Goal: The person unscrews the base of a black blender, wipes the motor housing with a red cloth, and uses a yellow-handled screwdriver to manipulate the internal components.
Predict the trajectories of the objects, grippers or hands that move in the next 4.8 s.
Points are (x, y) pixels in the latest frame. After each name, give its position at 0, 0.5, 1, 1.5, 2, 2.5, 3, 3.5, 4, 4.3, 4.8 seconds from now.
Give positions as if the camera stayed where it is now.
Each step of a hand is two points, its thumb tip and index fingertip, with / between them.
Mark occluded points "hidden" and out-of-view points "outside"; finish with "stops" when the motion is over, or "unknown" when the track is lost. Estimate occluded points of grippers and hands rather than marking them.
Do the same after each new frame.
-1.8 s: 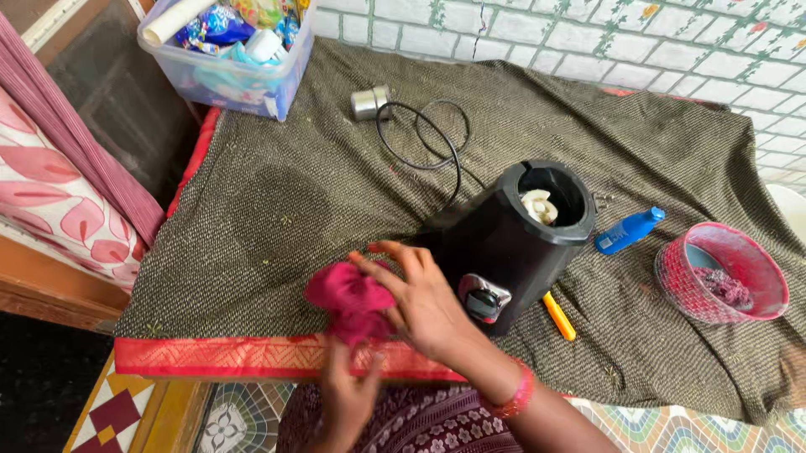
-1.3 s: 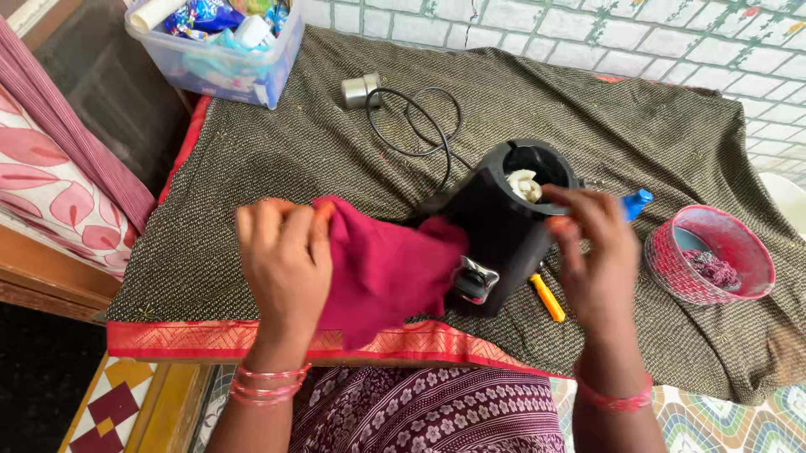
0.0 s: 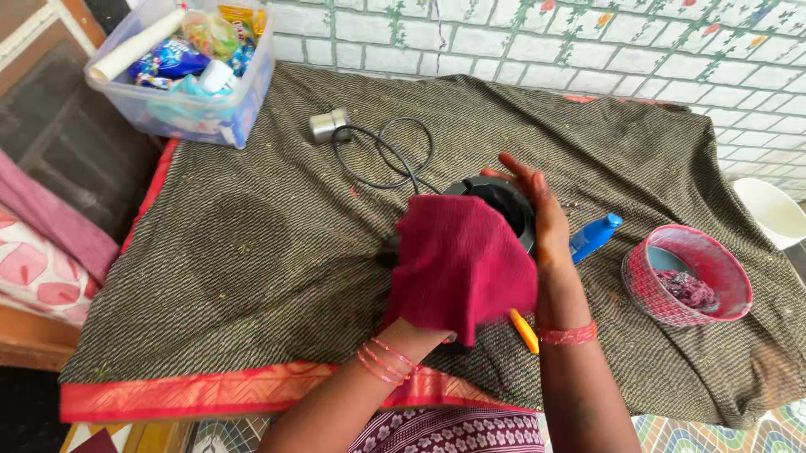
red wiping cloth: (462, 264) (436, 237) (395, 263) (362, 351) (356, 395) (442, 372) (454, 275) (436, 313) (489, 396) (663, 427) (481, 364)
black blender base: (494, 214) (484, 269) (474, 262) (471, 267) (471, 267) (471, 267) (482, 242) (469, 246) (460, 256) stops
left hand: (451, 244)/(443, 229) (459, 224)/(465, 199) (426, 255)/(425, 223) (422, 287)/(413, 251) (432, 297)/(420, 262) (444, 291)/(430, 258) (478, 267)/(461, 235) (459, 305)/(445, 293) (478, 444)/(466, 423) outside (359, 356)/(369, 337)
right hand: (544, 170)/(502, 158) (559, 190)/(525, 164) (568, 202)/(538, 193) (508, 323)/(489, 315) outside/(374, 412) (573, 373)/(581, 364) (491, 263)/(500, 261) (468, 302)/(481, 306) (552, 367)/(539, 361) (683, 421)/(715, 401) (465, 394)/(474, 376)

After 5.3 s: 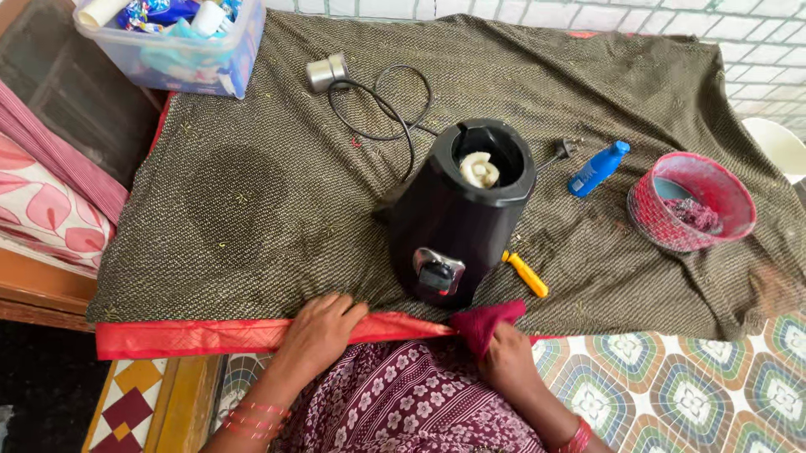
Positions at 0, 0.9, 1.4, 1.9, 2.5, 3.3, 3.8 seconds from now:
red wiping cloth: (485, 323) (565, 202) (498, 294) (517, 203) (472, 171) (479, 202) (528, 256)
black blender base: (460, 214) (463, 209) (460, 221) (466, 206) (451, 206) (420, 206) (462, 197)
left hand: (353, 321)/(359, 312) (435, 159)/(413, 118) (428, 138)/(431, 115) (422, 147)/(433, 126) (400, 168)/(407, 149) (376, 206)/(382, 187) (407, 223)/(401, 198)
right hand: (477, 344)/(463, 322) (526, 233)/(530, 196) (490, 206)/(486, 191) (541, 165)/(517, 145) (434, 219)/(441, 200) (495, 111)/(480, 115) (560, 233)/(552, 220)

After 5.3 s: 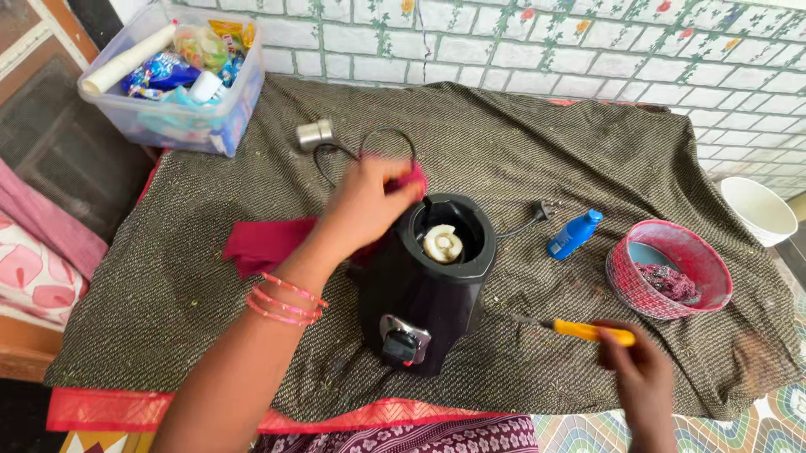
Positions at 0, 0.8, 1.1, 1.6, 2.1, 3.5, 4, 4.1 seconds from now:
red wiping cloth: (287, 243) (289, 236) (293, 231) (303, 218) (304, 216) (312, 211) (312, 219) (311, 221)
black blender base: (426, 284) (424, 275) (423, 270) (425, 258) (425, 265) (425, 260) (430, 267) (431, 271)
yellow-handled screwdriver: (573, 328) (490, 163) (478, 147) (469, 133) (444, 136) (391, 70) (405, 79) (417, 90)
left hand: (426, 182)/(420, 176) (418, 181)/(412, 204) (405, 165)/(426, 203) (418, 169)/(427, 179) (403, 208)/(414, 203) (396, 215)/(411, 212) (397, 207)/(414, 207) (397, 207)/(409, 209)
right hand: (607, 335)/(598, 324) (488, 176)/(505, 161) (484, 177)/(501, 159) (468, 202)/(490, 175) (433, 180)/(442, 158) (453, 191)/(453, 173) (479, 159)/(480, 161) (470, 145)/(468, 151)

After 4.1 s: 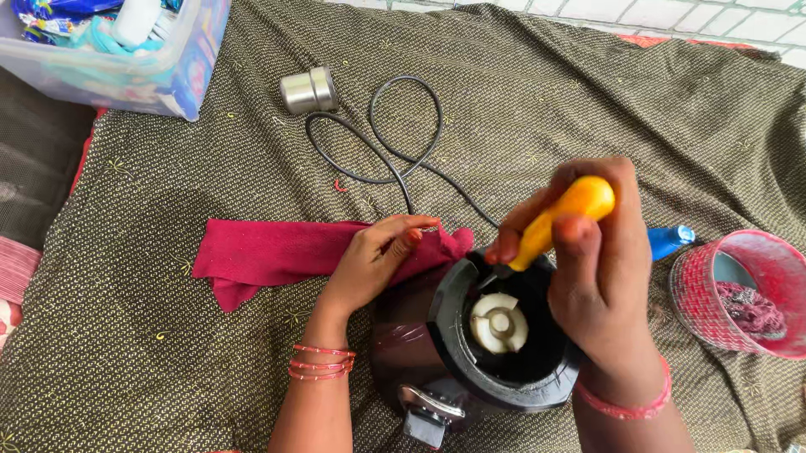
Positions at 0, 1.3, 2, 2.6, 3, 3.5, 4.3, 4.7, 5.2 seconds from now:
red wiping cloth: (296, 252) (297, 249) (297, 252) (296, 254) (298, 254) (301, 250) (350, 278) (437, 361) outside
yellow-handled screwdriver: (544, 234) (505, 355) (507, 358) (511, 348) (641, 345) (600, 357) (628, 415) outside outside
left hand: (420, 236)/(434, 224) (425, 265)/(448, 247) (398, 270)/(447, 247) (388, 260)/(441, 238) (418, 264)/(436, 241) (419, 254)/(422, 250) (385, 266)/(373, 246) (428, 321)/(419, 300) outside
right hand: (582, 222)/(557, 199) (505, 377)/(524, 366) (513, 401)/(517, 386) (504, 431)/(536, 407) outside/(755, 376) (696, 447)/(684, 382) outside/(691, 434) outside outside

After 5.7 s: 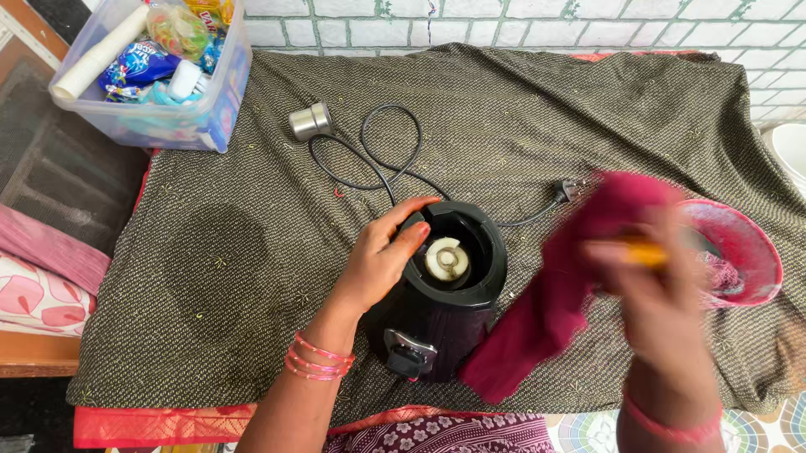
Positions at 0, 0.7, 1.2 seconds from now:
red wiping cloth: (567, 283) (496, 312) (503, 310)
yellow-handled screwdriver: (636, 253) (524, 217) (521, 218)
left hand: (427, 226)/(435, 201) (402, 210)/(430, 198) (398, 212)/(425, 197)
right hand: (613, 249)/(624, 215) (428, 260)/(419, 255) (423, 253)/(420, 244)

